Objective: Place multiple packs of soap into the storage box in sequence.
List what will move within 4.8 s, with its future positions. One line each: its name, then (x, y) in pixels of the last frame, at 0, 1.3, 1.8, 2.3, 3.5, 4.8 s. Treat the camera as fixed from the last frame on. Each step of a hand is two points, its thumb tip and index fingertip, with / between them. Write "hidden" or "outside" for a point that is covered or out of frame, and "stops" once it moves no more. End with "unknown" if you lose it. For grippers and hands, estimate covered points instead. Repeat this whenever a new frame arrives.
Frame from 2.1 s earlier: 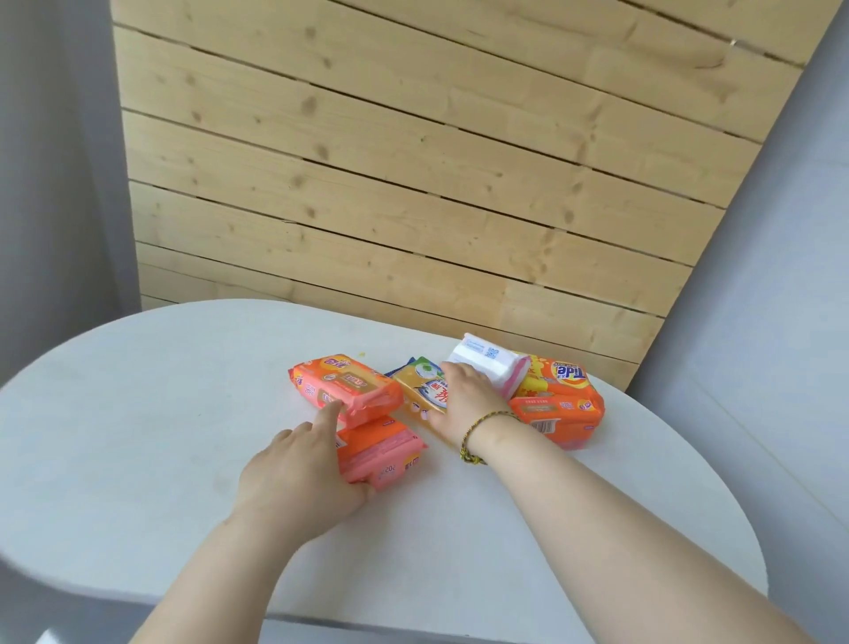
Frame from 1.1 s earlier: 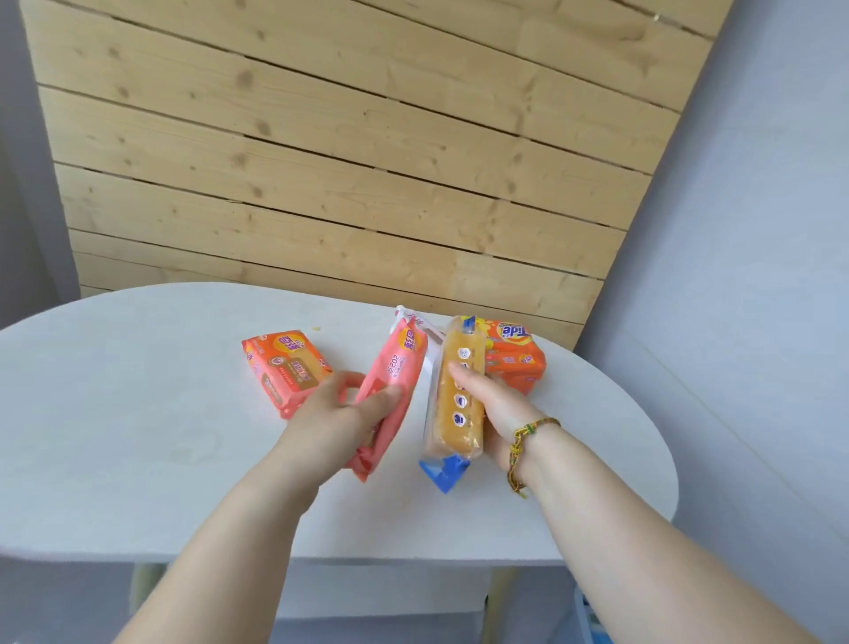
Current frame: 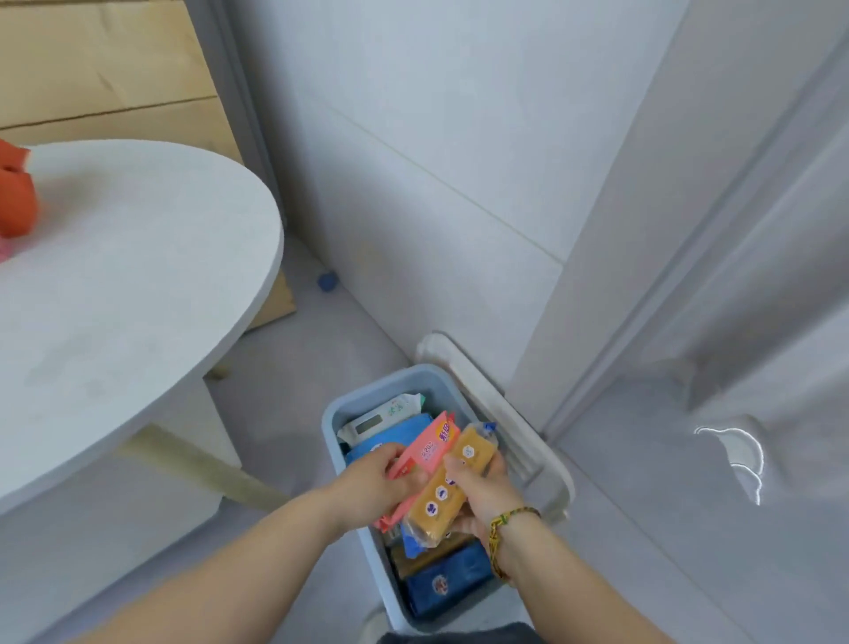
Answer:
pink-orange soap pack: (422, 454) (419, 442) (412, 446) (390, 460) stops
yellow soap pack with blue ends: (450, 486) (414, 484) (408, 482) (391, 493) stops
left hand: (432, 468)/(424, 463) (414, 456)/(410, 423) (391, 492)/(401, 428) (83, 538)/(147, 464) outside outside
right hand: (434, 454)/(460, 441) (386, 482)/(429, 469) (424, 461)/(437, 481) (335, 362)/(316, 374) outside outside

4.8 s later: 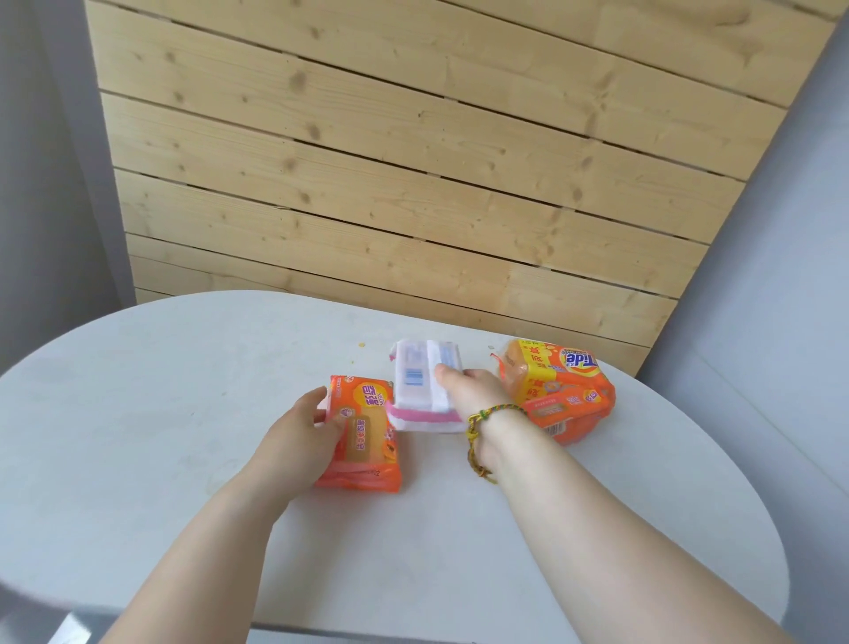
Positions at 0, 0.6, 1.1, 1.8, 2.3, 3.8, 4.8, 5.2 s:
orange soap pack: (361, 433) (350, 474) (414, 487) outside outside outside outside outside
white soap pack: (426, 384) (353, 399) (419, 403) outside outside outside outside outside
left hand: (343, 406)/(332, 374) (346, 404)/(364, 406) (428, 441)/(421, 353) outside outside outside outside outside
right hand: (435, 367)/(433, 379) (356, 406)/(352, 396) (412, 393)/(413, 363) outside outside outside outside outside

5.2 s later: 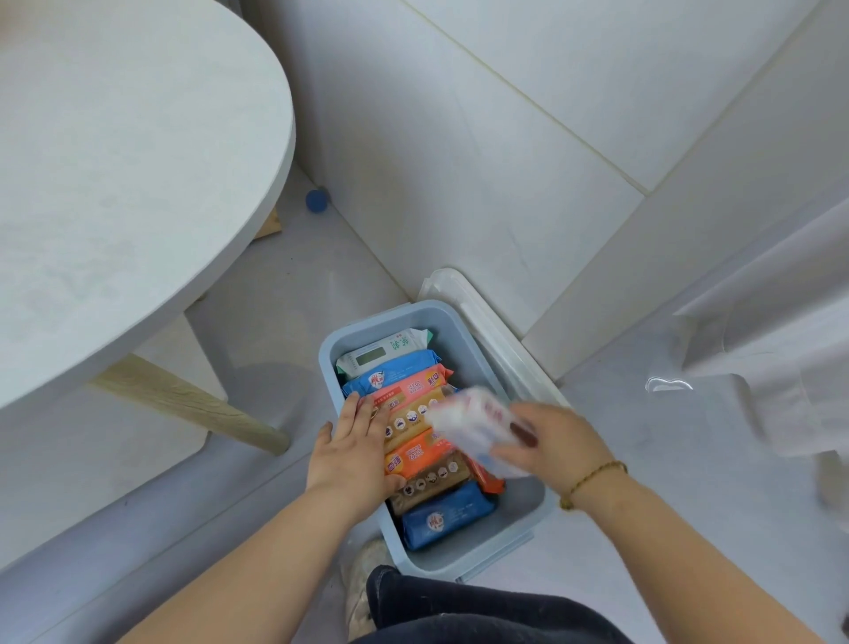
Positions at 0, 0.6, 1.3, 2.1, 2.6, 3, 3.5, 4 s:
white soap pack: (479, 428) (437, 346) (452, 368) stops
orange soap pack with barcode: outside outside outside outside outside outside (525, 384) (490, 422)
left hand: (408, 464)/(386, 388) (405, 463)/(386, 387) (399, 444)/(393, 386) outside outside outside (364, 446)/(397, 411) (412, 519)/(428, 458)
right hand: (480, 443)/(489, 437) (442, 361)/(445, 333) (488, 339)/(464, 320) outside outside outside (512, 400)/(523, 352) (477, 446)/(497, 394)

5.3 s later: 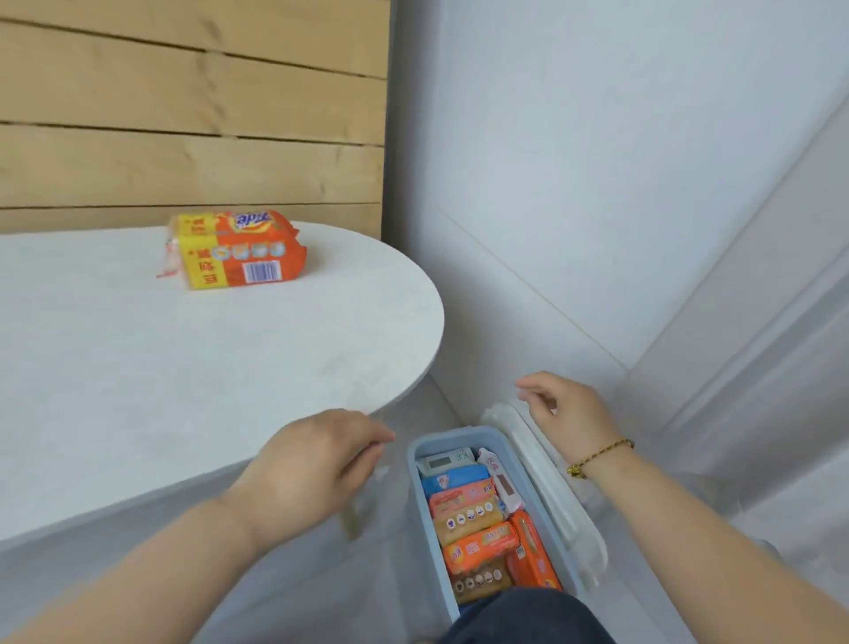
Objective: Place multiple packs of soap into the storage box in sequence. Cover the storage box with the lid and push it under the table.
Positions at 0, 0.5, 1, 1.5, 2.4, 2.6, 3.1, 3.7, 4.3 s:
large Tide soap pack: (236, 248) (236, 248) (243, 251) (351, 267) (484, 570) (485, 589) (483, 581) (496, 575) (496, 575)
white box lid with handle: (550, 489) (550, 489) (550, 489) (550, 489) (550, 489) (550, 489) (550, 489) (550, 489) (530, 463)
left hand: (382, 456)/(392, 465) (171, 389)/(169, 386) (181, 382)/(177, 390) (301, 416)/(321, 406) (420, 546)/(447, 515) (419, 539)/(447, 509) (439, 554)/(449, 512) (449, 555)/(451, 509) (446, 550)/(445, 504)
right hand: (526, 392)/(511, 384) (255, 296)/(254, 208) (217, 275)/(210, 219) (349, 309)/(333, 228) (488, 601)/(470, 529) (499, 600)/(473, 539) (490, 600)/(476, 526) (510, 550)/(513, 532) (566, 515)/(573, 520)

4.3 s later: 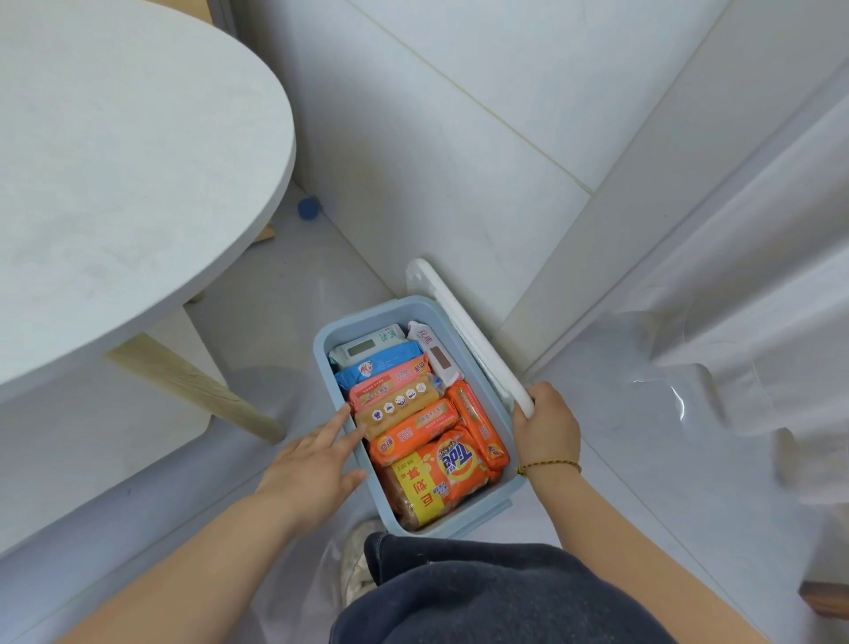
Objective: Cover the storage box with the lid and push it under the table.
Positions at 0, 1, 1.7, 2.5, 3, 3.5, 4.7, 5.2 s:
white box lid with handle: (474, 339) (424, 416) (417, 412) (428, 387) (429, 386) (431, 407) (437, 414) (437, 410)
blue storage box: (418, 416) (418, 416) (418, 440) (432, 412) (433, 410) (432, 429) stops
left hand: (372, 459)/(370, 405) (372, 444)/(360, 431) (378, 462)/(369, 450) (423, 445)/(408, 440) (424, 444)/(409, 439) (443, 471)/(429, 472) (351, 334)/(351, 325) (359, 369)/(304, 340)
right hand: (515, 393)/(523, 396) (463, 512)/(468, 480) (479, 498)/(473, 489) (498, 456)/(491, 455) (513, 452)/(529, 451) (523, 461)/(560, 435) (378, 372)/(396, 343) (406, 386)/(414, 332)

